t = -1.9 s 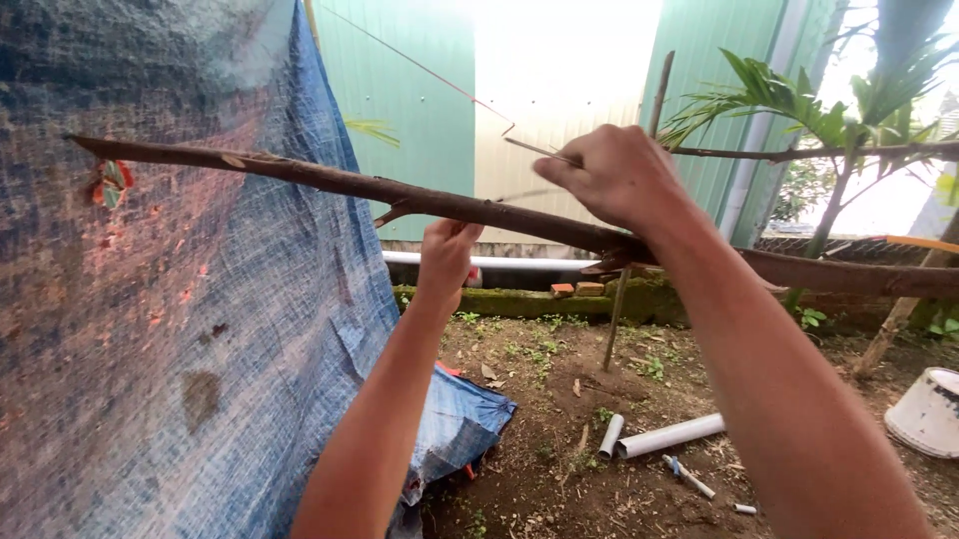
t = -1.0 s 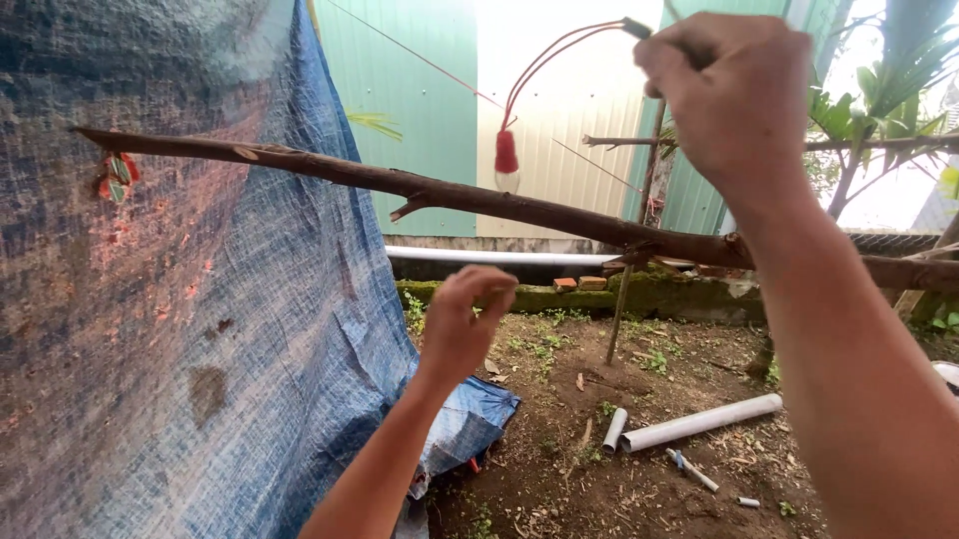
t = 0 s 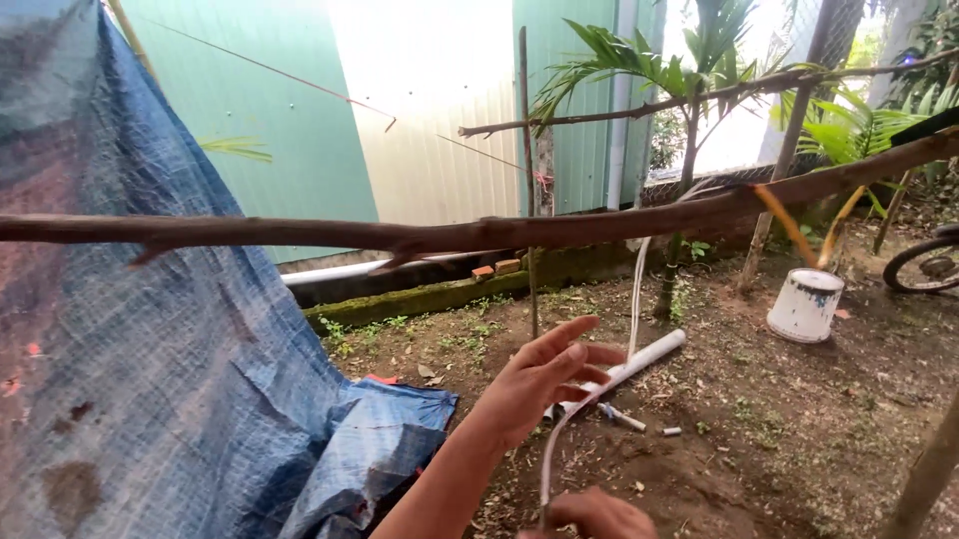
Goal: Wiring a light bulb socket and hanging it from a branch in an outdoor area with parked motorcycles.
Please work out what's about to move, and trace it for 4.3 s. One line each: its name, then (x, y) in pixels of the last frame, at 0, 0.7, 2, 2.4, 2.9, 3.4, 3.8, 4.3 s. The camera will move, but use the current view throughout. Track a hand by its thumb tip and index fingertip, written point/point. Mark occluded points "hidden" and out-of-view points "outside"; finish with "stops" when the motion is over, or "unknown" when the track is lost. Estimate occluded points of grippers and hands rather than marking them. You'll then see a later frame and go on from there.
white wire with red socket: (562, 424) (602, 295) (608, 356) (651, 442) (732, 458) (709, 363) (704, 361) (745, 442)
yellow electrical cable: (802, 247) (802, 247) (933, 191) (814, 188) (803, 182) (779, 182) (778, 184) (786, 186)
yellow-handled screwdriver: hidden (810, 389) (680, 164) (827, 332) (782, 356) (761, 351) (756, 342) (772, 363)
left hand: (581, 349)/(600, 323) (605, 315)/(613, 299) (603, 231)/(610, 222) (665, 331)/(682, 333) (722, 357)/(733, 361) (725, 359)/(731, 365) (722, 360)/(727, 369) (728, 358)/(724, 344)
right hand: (516, 533)/(544, 526) (762, 367)/(763, 356) (698, 177)/(699, 165) (780, 318)/(773, 314) (737, 355)/(722, 340) (718, 357)/(703, 341) (715, 356)/(707, 346) (717, 358)/(721, 355)

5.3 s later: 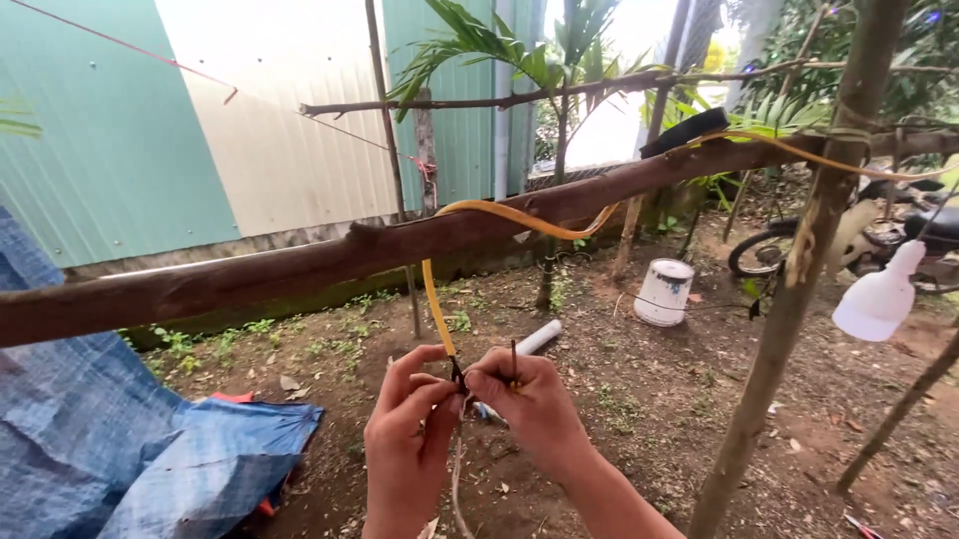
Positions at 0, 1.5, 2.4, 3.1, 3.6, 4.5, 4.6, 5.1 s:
white wire with red socket: (456, 479) (444, 499) (457, 491) (469, 494) (453, 410) (462, 476) (459, 481) (449, 483)
yellow-handled screwdriver: (514, 374) (512, 379) (505, 438) (524, 404) (510, 407) (498, 423) (498, 423) (503, 430)
left hand: (458, 395)/(460, 393) (462, 398)/(471, 396) (453, 396)/(450, 397) (461, 400)/(464, 392) (440, 423)/(429, 401) (434, 411)/(441, 419) (433, 413)/(439, 415) (433, 421)/(448, 403)
right hand: (463, 381)/(467, 395) (466, 407)/(462, 392) (459, 424)/(455, 410) (477, 403)/(464, 388) (455, 414)/(458, 405) (447, 426)/(450, 429) (449, 428)/(450, 428) (448, 431)/(456, 435)

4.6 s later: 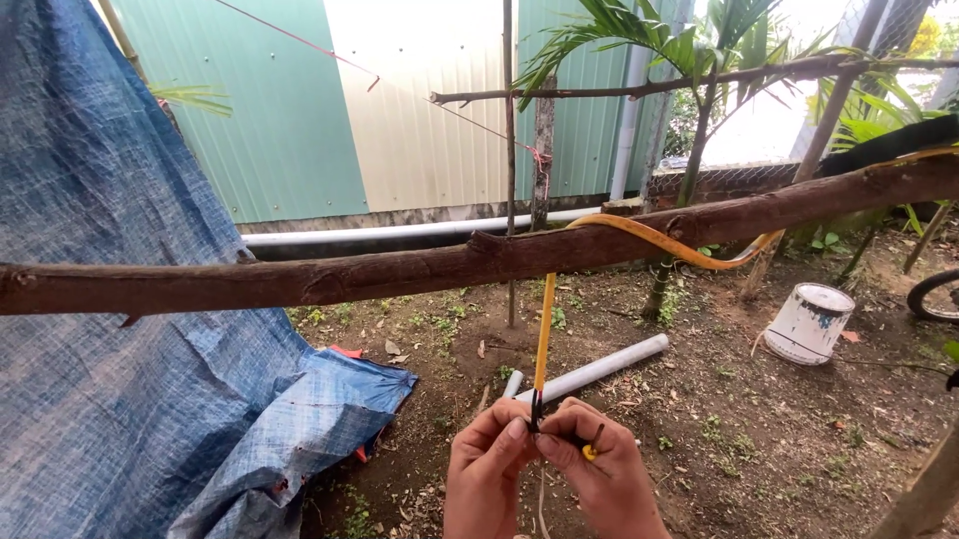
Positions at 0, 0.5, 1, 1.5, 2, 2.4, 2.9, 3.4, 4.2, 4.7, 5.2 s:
white wire with red socket: (541, 497) (530, 498) (533, 500) (526, 493) (602, 521) (575, 440) (582, 517) (595, 517) (573, 499) stops
yellow-handled screwdriver: (590, 448) (594, 456) (592, 460) (573, 473) (611, 439) (609, 452) (602, 452) (610, 448) (606, 442) (603, 433) (610, 439)
left hand: (523, 421)/(528, 424) (522, 431)/(541, 415) (535, 427)/(536, 421) (536, 425)/(544, 417) (544, 425)/(552, 407) (548, 417)/(548, 410) (537, 425)/(541, 415) (552, 426)/(555, 426) (538, 425)/(539, 432) (536, 426)/(550, 421) (549, 434)/(552, 434)
right hand: (537, 440)/(538, 440) (536, 443)/(543, 449) (532, 442)/(541, 450) (551, 426)/(550, 415) (556, 429)/(560, 432) (556, 431)/(568, 446) (550, 430)/(563, 446) (550, 439)/(553, 446) (547, 436)/(548, 443) (558, 433)/(558, 438) (563, 442)/(558, 448)

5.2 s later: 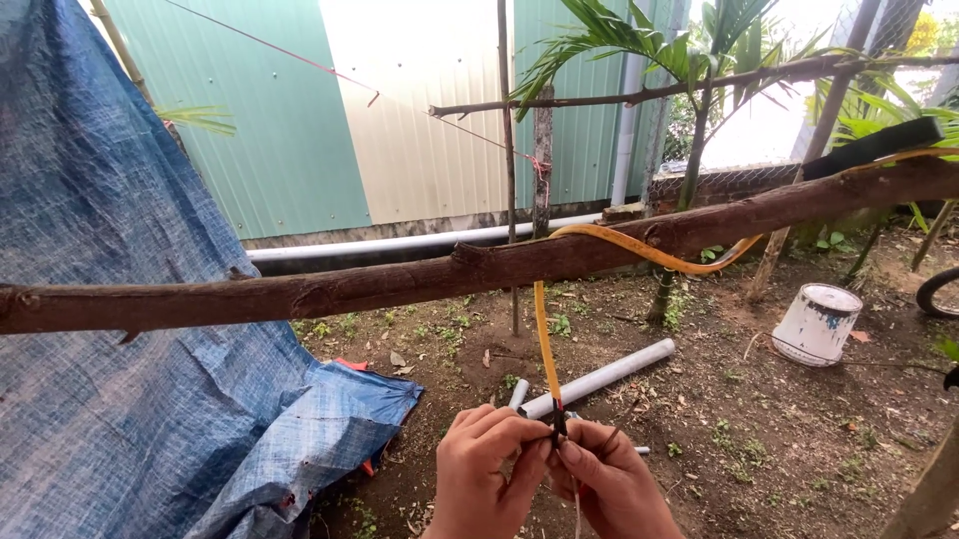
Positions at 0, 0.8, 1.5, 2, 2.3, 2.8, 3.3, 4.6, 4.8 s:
white wire with red socket: (577, 506) (563, 512) (570, 510) (558, 506) (554, 502) (603, 492) (569, 524) (590, 497) (584, 499)
yellow electrical cable: (584, 229) (582, 229) (577, 231) (581, 230) (582, 229) (596, 231) (601, 224) (627, 218) (625, 217)
yellow-handled screwdriver: (608, 443) (605, 481) (616, 447) hidden hidden hidden hidden (605, 455) (658, 457)
left hand: (546, 439)/(549, 439) (558, 440)/(554, 443) (538, 420)/(541, 423) (524, 446)/(535, 434) (517, 438)/(542, 432) (582, 389)/(570, 408) (557, 291)/(572, 313) (553, 291)/(574, 301) (558, 332)/(578, 333)
right hand: (563, 447)/(558, 454) (556, 457)/(557, 454) (558, 471)/(554, 472) (546, 468)/(543, 471) (547, 464)/(541, 469) (571, 447)/(571, 473) (570, 451)/(560, 488) (587, 480)/(579, 515) (600, 427)/(587, 422)

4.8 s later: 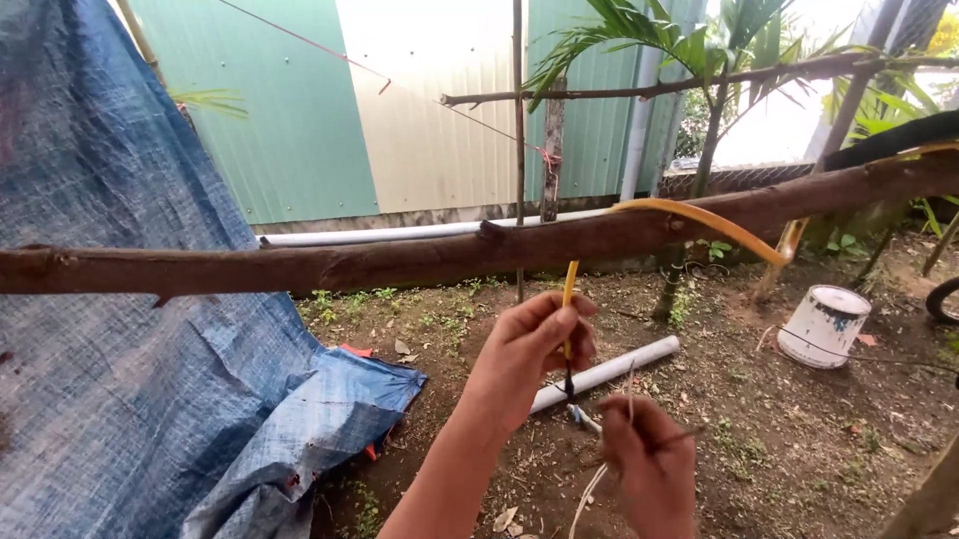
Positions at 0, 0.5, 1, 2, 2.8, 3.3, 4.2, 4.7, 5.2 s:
white wire with red socket: (592, 482) (621, 456) (590, 482) (588, 483) (588, 461) (582, 466) (577, 454) (557, 468) (578, 456)
yellow electrical cable: (644, 204) (644, 200) (642, 195) (643, 197) (652, 196) (660, 192) (679, 198) (665, 197) (693, 215)
yellow-handled screwdriver: (667, 443) (597, 339) (586, 353) (587, 369) (591, 359) (586, 370) (611, 349) (590, 360) (627, 347)
left hand: (573, 316)/(592, 318) (562, 383)/(573, 385) (553, 408)/(544, 430) (555, 461)/(539, 493) (545, 433)/(514, 444) (551, 419)/(522, 441) (517, 496)/(528, 476) (551, 413)/(553, 423) (554, 440)/(554, 436)
right hand: (609, 412)/(597, 408) (545, 343)/(560, 361) (543, 358)/(565, 383) (537, 373)/(543, 393) (547, 360)/(562, 386) (544, 372)/(550, 396) (567, 350)/(559, 360) (545, 362)/(545, 375) (593, 332)/(585, 346)

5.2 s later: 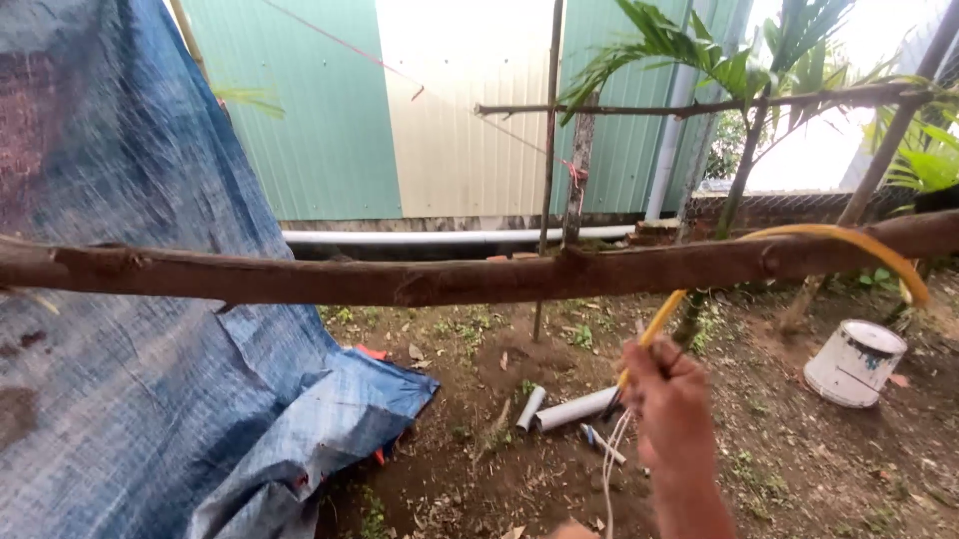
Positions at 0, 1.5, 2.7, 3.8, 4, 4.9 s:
white wire with red socket: (608, 472) (593, 460) (662, 493) outside outside outside
yellow electrical cable: (779, 231) (784, 210) (749, 193) (749, 193) (749, 193) hidden
yellow-handled screwdriver: (668, 362) (644, 364) (728, 421) outside outside hidden
left hand: (575, 448)/(576, 444) (437, 449)/(416, 424) unknown
right hand: (632, 343)/(623, 357) (602, 364)/(598, 370) (686, 405)/(664, 386) outside outside unknown

